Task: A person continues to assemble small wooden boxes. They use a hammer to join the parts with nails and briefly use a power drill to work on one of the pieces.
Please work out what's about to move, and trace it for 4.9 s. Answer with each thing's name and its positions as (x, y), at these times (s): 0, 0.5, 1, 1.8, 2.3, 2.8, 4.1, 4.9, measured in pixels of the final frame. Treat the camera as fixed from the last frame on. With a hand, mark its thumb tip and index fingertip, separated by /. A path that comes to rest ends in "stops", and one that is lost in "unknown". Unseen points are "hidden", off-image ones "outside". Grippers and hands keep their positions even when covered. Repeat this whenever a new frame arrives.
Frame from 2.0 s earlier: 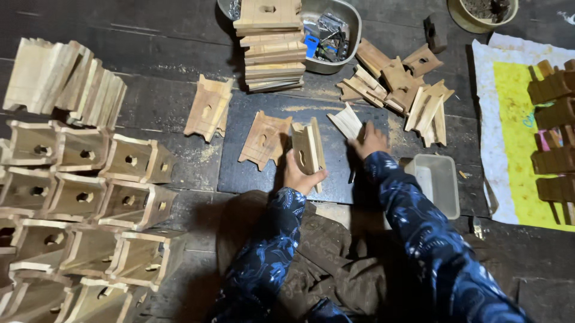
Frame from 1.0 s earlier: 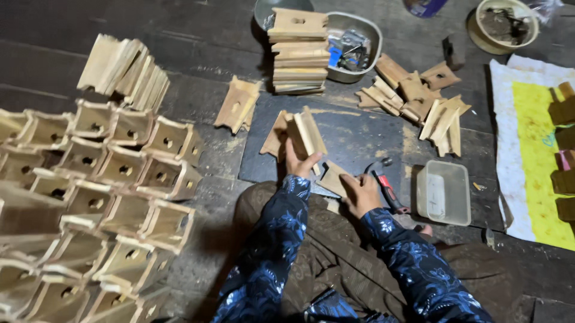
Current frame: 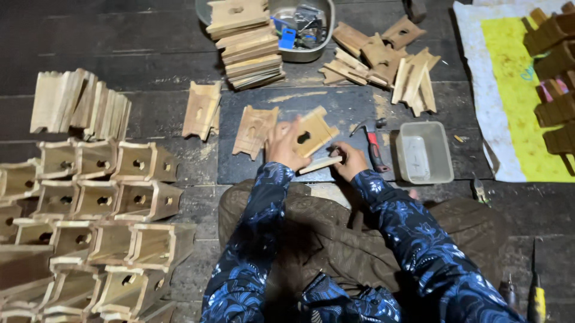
partly assembled wooden box: (311, 134) (321, 142) stops
notched wooden side panel: (321, 164) (325, 158) (318, 156) (316, 155) (315, 156) (317, 157) (327, 155) (327, 155)
left hand: (311, 161)/(300, 122) (319, 165)/(315, 126) (304, 160)/(289, 139) (296, 158)/(287, 151) (298, 160)/(288, 158) (306, 162)/(295, 139) (325, 159)/(319, 152) (324, 157)/(317, 153)
right hand: (332, 164)/(330, 146) (336, 157)/(338, 149) (338, 157)/(340, 149) (341, 154)/(341, 150) (342, 156)/(342, 151) (342, 156)/(342, 152) (420, 160)/(422, 153) (417, 152)/(416, 151)

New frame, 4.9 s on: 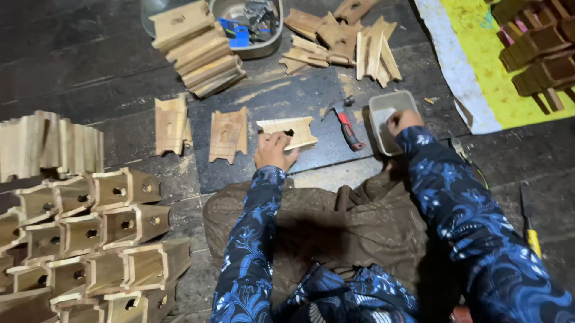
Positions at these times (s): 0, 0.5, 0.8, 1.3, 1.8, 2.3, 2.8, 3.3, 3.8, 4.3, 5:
right hand: (391, 122)/(391, 121) (414, 105)/(418, 96) (387, 141)/(389, 134) (375, 138)/(370, 132) (371, 135)/(369, 131) (374, 134)/(373, 130) (366, 133)/(366, 130) (367, 130)/(364, 130) (370, 120)/(368, 117) (322, 136)/(320, 133) (309, 137)/(309, 137)

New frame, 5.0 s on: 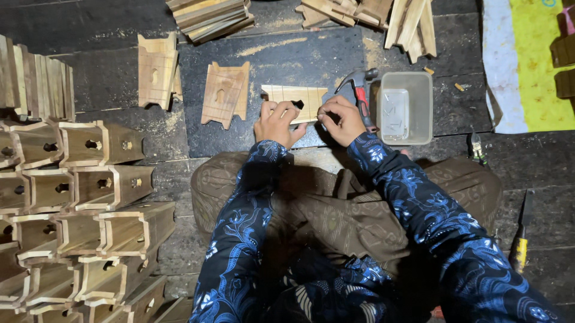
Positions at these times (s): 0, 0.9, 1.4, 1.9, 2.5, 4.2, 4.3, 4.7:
dark red power drill: (438, 312) (438, 312) (438, 312) (438, 312) hidden hidden hidden (343, 118)

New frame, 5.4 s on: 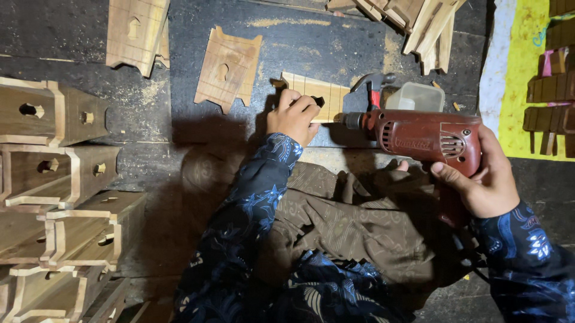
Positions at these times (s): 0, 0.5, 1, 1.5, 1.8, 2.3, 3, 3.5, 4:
dark red power drill: (424, 139) (413, 129) (419, 128) (415, 134) (405, 133) (399, 133) (389, 135) (421, 140) (381, 143)
left hand: (313, 121)/(313, 115) (314, 128)/(319, 89) (316, 129)/(315, 95) (315, 126)/(315, 103) (315, 128)/(314, 102) (314, 127)/(313, 104) (305, 125)/(313, 103) (288, 131)/(309, 81) (282, 127)/(318, 72)
right hand: (435, 166)/(454, 124) (425, 160)/(436, 109) (431, 158)/(449, 102) (428, 164)/(451, 109) (420, 162)/(441, 107) (416, 159)/(433, 101) (402, 160)/(410, 103) (427, 167)/(446, 99) (392, 165)/(408, 105)

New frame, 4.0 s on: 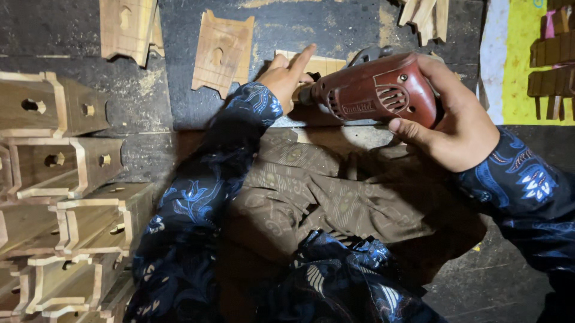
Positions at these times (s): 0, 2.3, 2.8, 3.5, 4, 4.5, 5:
dark red power drill: (377, 92) (524, 251) (461, 265) (426, 284) stops
left hand: (282, 105)/(313, 44) (302, 101)/(306, 73) (303, 96)/(309, 78) (300, 99)/(304, 78) (302, 97)/(304, 91) stops
right hand: (392, 123)/(404, 60) (508, 264)/(493, 255) (449, 276)/(444, 276) (394, 99)/(396, 100) (405, 79)/(407, 64) (334, 90)/(334, 87) (335, 88)/(336, 87)

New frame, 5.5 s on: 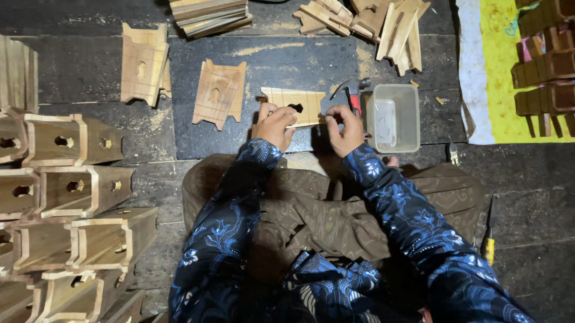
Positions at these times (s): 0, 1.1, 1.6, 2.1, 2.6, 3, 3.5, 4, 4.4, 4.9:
claw hammer with red and black handle: (355, 104) (355, 104) (355, 104) (355, 104) (355, 104) (355, 104) (355, 104) (355, 104) (358, 104) (351, 135)
clear plastic nail tub: (394, 118) (394, 118) (394, 118) (394, 118) (394, 118) (394, 118) (394, 118) (394, 118) (419, 119) (426, 118)
right hand: (327, 116)/(324, 113) (320, 122)/(314, 118) (331, 131)/(317, 123) (320, 124)/(320, 113) (319, 122)/(320, 119) (312, 121)/(311, 117) (309, 119)/(309, 117) (340, 119)/(350, 99) (352, 124)/(362, 105) (350, 147)/(351, 129)

